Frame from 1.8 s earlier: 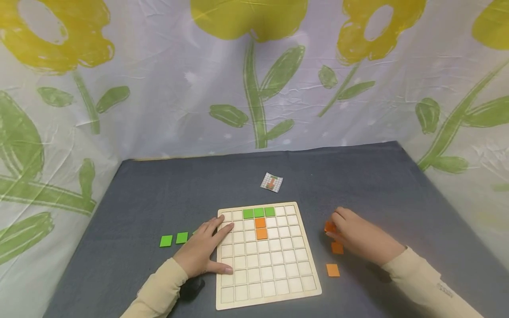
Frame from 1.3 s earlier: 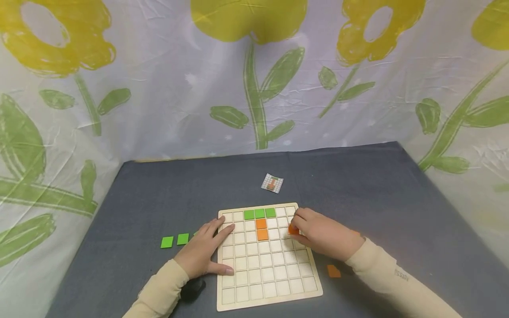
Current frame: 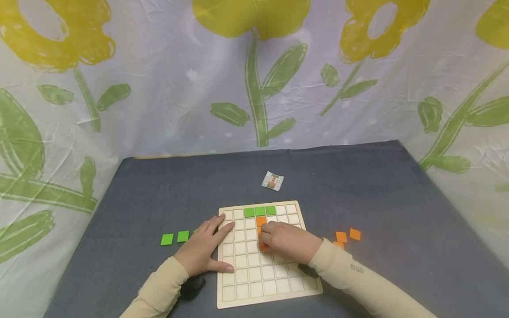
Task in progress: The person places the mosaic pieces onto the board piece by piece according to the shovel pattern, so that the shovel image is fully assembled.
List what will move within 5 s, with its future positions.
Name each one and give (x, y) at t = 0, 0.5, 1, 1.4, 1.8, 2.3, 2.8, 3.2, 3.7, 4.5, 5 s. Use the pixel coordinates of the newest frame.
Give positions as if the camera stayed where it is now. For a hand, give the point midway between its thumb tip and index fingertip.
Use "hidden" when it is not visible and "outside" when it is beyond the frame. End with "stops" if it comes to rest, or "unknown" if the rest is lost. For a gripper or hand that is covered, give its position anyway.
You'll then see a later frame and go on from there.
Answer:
orange square tile: (355, 234) (355, 234) (354, 235) (354, 235) (353, 236) (354, 234) (342, 230) (315, 230) (282, 242) (254, 260) (254, 261)
right hand: (257, 246) (264, 242) (306, 233) (334, 236) (340, 236) (342, 233) (332, 231) (308, 230) (274, 241) (245, 258) (245, 260)

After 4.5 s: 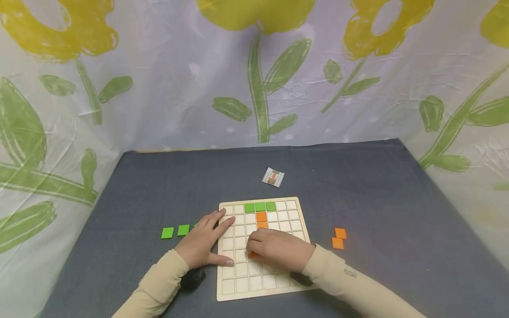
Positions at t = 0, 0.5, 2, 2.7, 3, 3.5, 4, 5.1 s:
orange square tile: (340, 233) (340, 233) (340, 233) (341, 232) (341, 228) (329, 227) (301, 237) (269, 253)
right hand: (244, 253) (244, 255) (316, 228) (331, 231) (332, 228) (322, 228) (294, 239) (263, 252)

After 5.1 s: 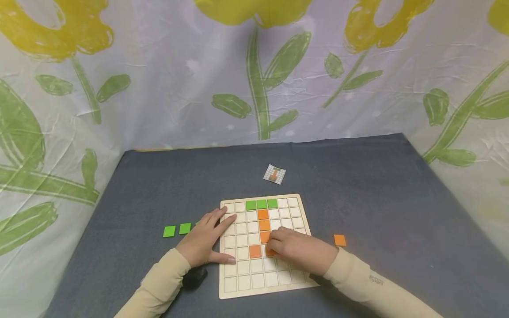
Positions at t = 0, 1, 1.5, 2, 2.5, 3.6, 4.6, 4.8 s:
orange square tile: (340, 240) (340, 240) (340, 240) (339, 240) (334, 235) (286, 248) (279, 248) (279, 248)
right hand: (264, 250) (279, 246) (326, 239) (331, 242) (325, 238) (281, 249) (273, 250) (274, 250)

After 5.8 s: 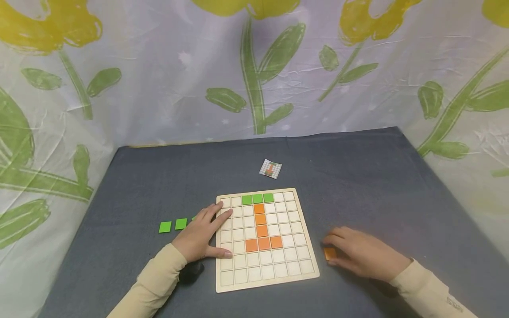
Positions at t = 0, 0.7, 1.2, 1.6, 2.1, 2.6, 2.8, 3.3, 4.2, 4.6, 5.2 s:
orange square tile: (329, 254) (323, 245) (303, 240) (283, 249) (269, 261) (266, 259) stops
right hand: (318, 251) (313, 244) (295, 242) (277, 250) (261, 259) (259, 256) (259, 257) (280, 209) (288, 214) stops

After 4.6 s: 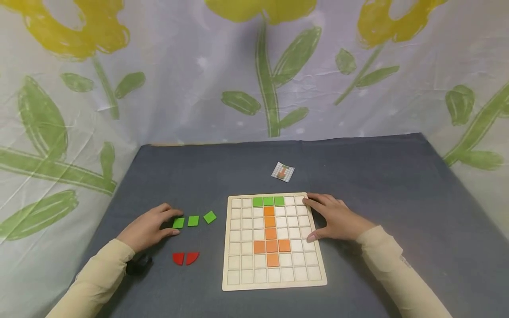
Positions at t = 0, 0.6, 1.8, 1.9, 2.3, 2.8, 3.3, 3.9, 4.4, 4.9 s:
green square tile: (178, 223) (173, 224) (224, 228) (231, 232) (252, 252) (258, 260) stops
left hand: (178, 224) (174, 226) (223, 230) (229, 234) (244, 255) (250, 264) (248, 260) (252, 258) (227, 226) (204, 217)

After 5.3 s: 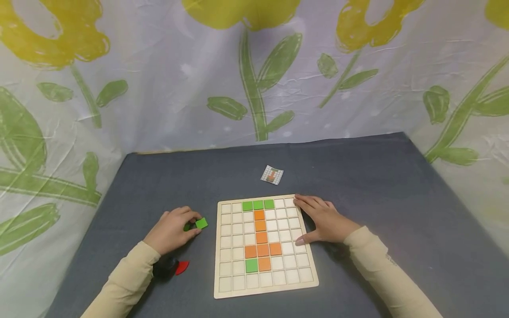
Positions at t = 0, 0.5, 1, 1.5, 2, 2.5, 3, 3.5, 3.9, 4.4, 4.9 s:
green square tile: (201, 223) (207, 219) (247, 235) (270, 254) (275, 261) stops
left hand: (197, 225) (204, 220) (243, 235) (266, 253) (268, 261) (269, 263) (271, 263) (241, 242) (193, 223) (183, 228) (188, 228)

